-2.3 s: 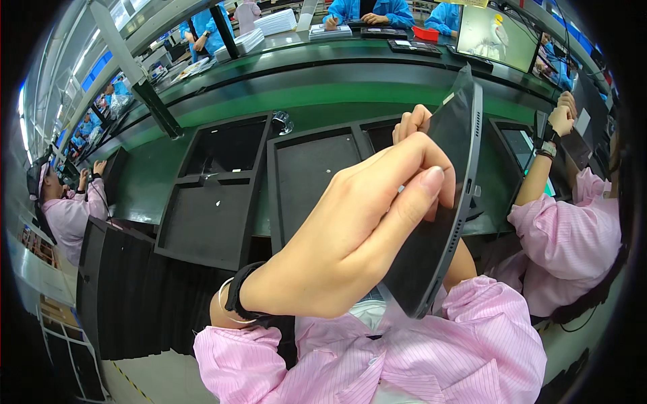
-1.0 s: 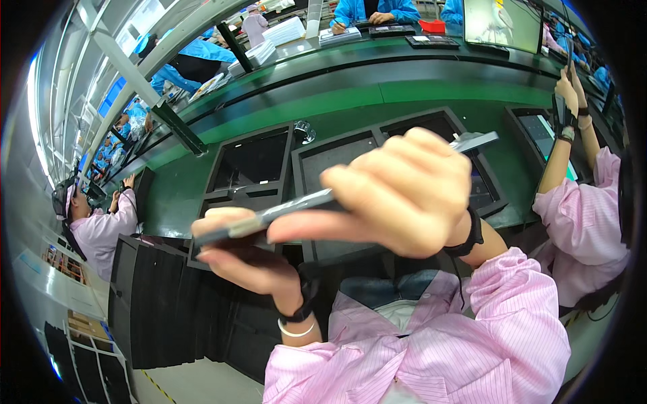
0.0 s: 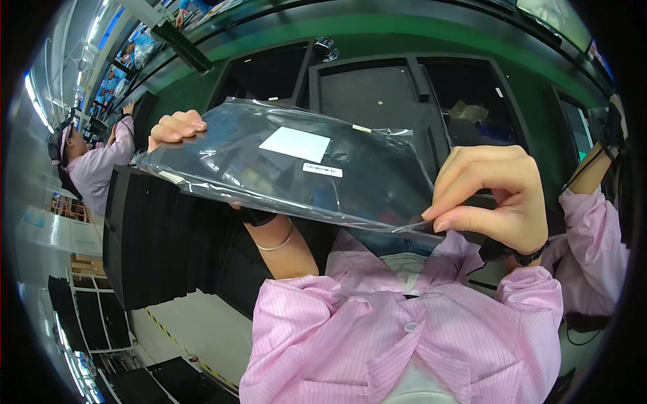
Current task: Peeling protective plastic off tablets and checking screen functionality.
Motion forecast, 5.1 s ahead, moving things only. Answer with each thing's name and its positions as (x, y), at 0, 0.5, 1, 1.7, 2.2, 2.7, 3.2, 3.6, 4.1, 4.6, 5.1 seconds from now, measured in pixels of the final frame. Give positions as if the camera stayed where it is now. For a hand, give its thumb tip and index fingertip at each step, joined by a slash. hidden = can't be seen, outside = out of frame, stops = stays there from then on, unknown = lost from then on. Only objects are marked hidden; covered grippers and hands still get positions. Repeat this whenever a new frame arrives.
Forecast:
gray tablet with loose plastic film: (298, 167) (309, 181) (309, 188) (320, 199) (343, 199) (417, 177) (426, 172) (412, 171) (378, 201) (337, 226) (320, 221)
left hand: (167, 161)/(184, 138) (174, 152)/(188, 136) (175, 149)/(188, 135) (201, 99)/(228, 120) (225, 73)/(263, 102) (304, 32)/(345, 72) (304, 24)/(339, 60) (288, 33)/(319, 55) (258, 77)/(281, 79) (221, 129)/(229, 127) (191, 137)/(199, 137)
right hand: (438, 225)/(439, 211) (435, 265)/(436, 252) (427, 250)/(430, 238) (417, 132)/(426, 128) (460, 108)/(448, 123) (427, 87)/(423, 102) (412, 84)/(412, 101) (408, 78)/(406, 96) (406, 69)/(402, 87) (351, 48)/(359, 70) (322, 54)/(328, 72)

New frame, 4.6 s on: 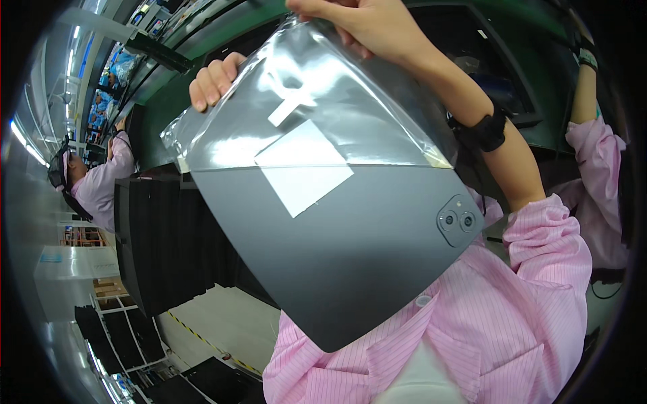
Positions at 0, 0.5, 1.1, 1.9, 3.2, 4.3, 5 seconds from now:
gray tablet with loose plastic film: (323, 187) (307, 187) (306, 150) (314, 192) (309, 189) (291, 191) (298, 181)
left hand: (192, 116)/(198, 111) (169, 132)/(176, 130) (157, 130)/(165, 130) (190, 130)/(210, 128) (215, 142)/(221, 139) (208, 144)/(215, 141) (212, 147)/(221, 137)
right hand: (294, 4)/(310, 24) (269, 19)/(282, 35) (312, 34)/(307, 55) (331, 0)/(331, 22) (387, 168)/(393, 149) (441, 209)/(441, 186) (389, 259)/(383, 263)

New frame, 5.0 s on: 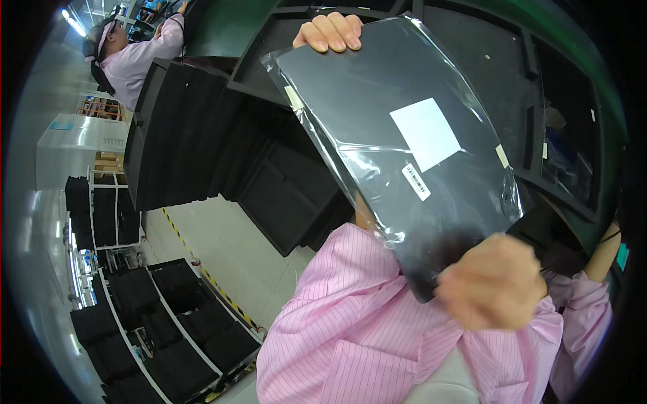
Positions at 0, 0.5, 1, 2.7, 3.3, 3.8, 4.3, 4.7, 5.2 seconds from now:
gray tablet with loose plastic film: (409, 151) (413, 152) (427, 145) (410, 159) (412, 158) (414, 199) (467, 131) (460, 134) (473, 119)
left hand: (301, 58)/(321, 51) (313, 63)/(334, 60) (337, 28)/(361, 48) unknown
right hand: (454, 278)/(454, 283) (529, 124)/(521, 126) (527, 107)/(521, 112) (503, 215)/(503, 187) (518, 212)/(494, 186) (494, 182)/(500, 147) (567, 99)/(543, 99) (556, 103)/(528, 105) (553, 109)/(521, 89)

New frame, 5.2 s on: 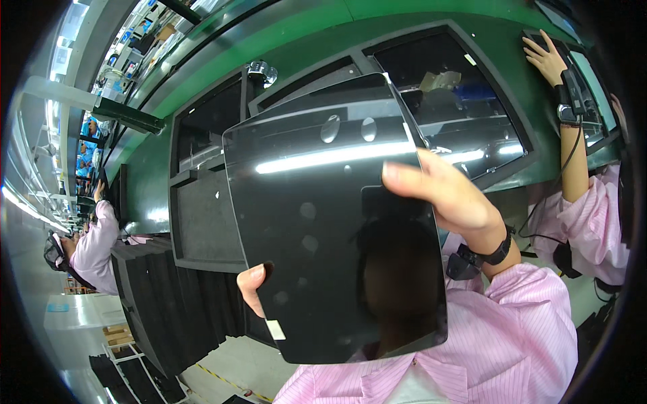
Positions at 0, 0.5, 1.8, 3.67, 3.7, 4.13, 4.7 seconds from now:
gray tablet with loose plastic film: (339, 222) (359, 151) (312, 160) stops
black tablet with yellow tape tabs: (452, 99) (452, 99) (452, 99) (423, 44) (433, 65) (456, 126) (413, 131)
left hand: (272, 242)/(293, 224) (303, 202)/(263, 172) (304, 208)/(277, 177) (177, 401)/(104, 311) outside/(102, 306) (355, 283)/(369, 174) (386, 295)/(377, 182)
right hand: (394, 171)/(364, 162) (403, 109)/(396, 111) (418, 128)/(419, 76) (526, 115)/(523, 103) (539, 128)/(544, 123) (543, 134)/(573, 129) (450, 111)/(425, 97)

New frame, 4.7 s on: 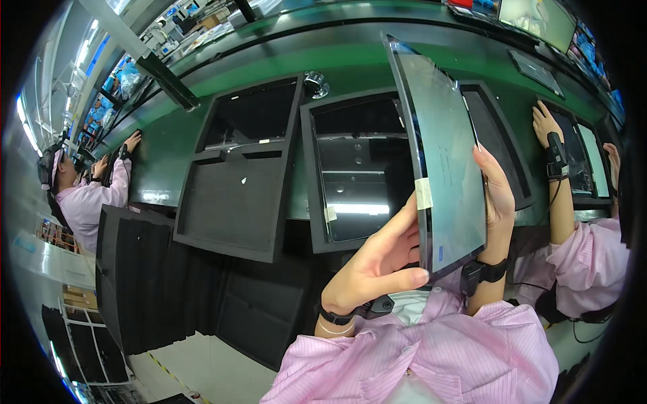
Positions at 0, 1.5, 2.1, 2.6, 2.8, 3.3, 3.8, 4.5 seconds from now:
black tablet with yellow tape tabs: (443, 162) (440, 172) (433, 180) stops
left hand: (428, 277)/(425, 186) (405, 269)/(415, 211) (393, 307)/(413, 238) (393, 280)/(387, 216) (393, 282)/(386, 216) (397, 285)/(388, 216) (407, 271)/(384, 208) (414, 268)/(399, 213)
right hand: (477, 149)/(458, 135) (479, 159)/(465, 152) (475, 165)/(464, 148) (476, 163)/(466, 148) (477, 163)/(466, 148) (478, 161)/(468, 145) (473, 157)/(463, 149) (460, 79)/(457, 67)

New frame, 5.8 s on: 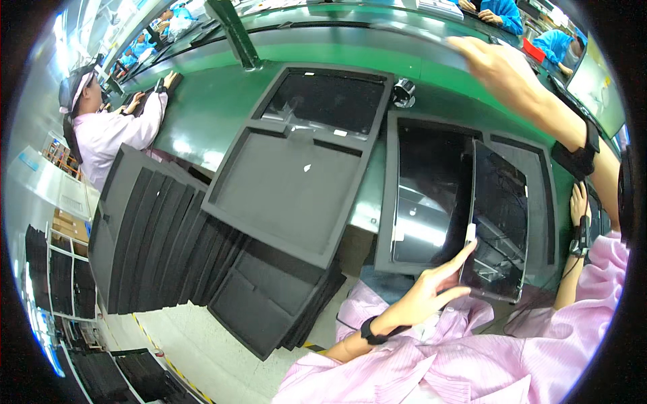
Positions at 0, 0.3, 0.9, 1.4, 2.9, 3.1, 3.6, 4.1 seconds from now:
black tablet with yellow tape tabs: (497, 220) (500, 259) (488, 263) (502, 230) (534, 227) (536, 237) (523, 249) (514, 273)
tablet with lit white screen: (450, 56) (236, 181) (287, 184) (303, 177) stops
left hand: (464, 295)/(470, 242) (472, 287)/(479, 235) (476, 286)/(482, 243) (467, 295)/(471, 241) (463, 333)/(480, 293) (446, 346)/(477, 288) (466, 327)/(470, 252) (487, 229)/(484, 221)
right hand: (475, 65)/(458, 44) (287, 184)/(282, 172) (265, 228)/(281, 198) (553, 238)/(546, 226) (574, 257)/(590, 236) (572, 260)/(589, 239) (569, 268)/(587, 245) (533, 288)/(561, 263)

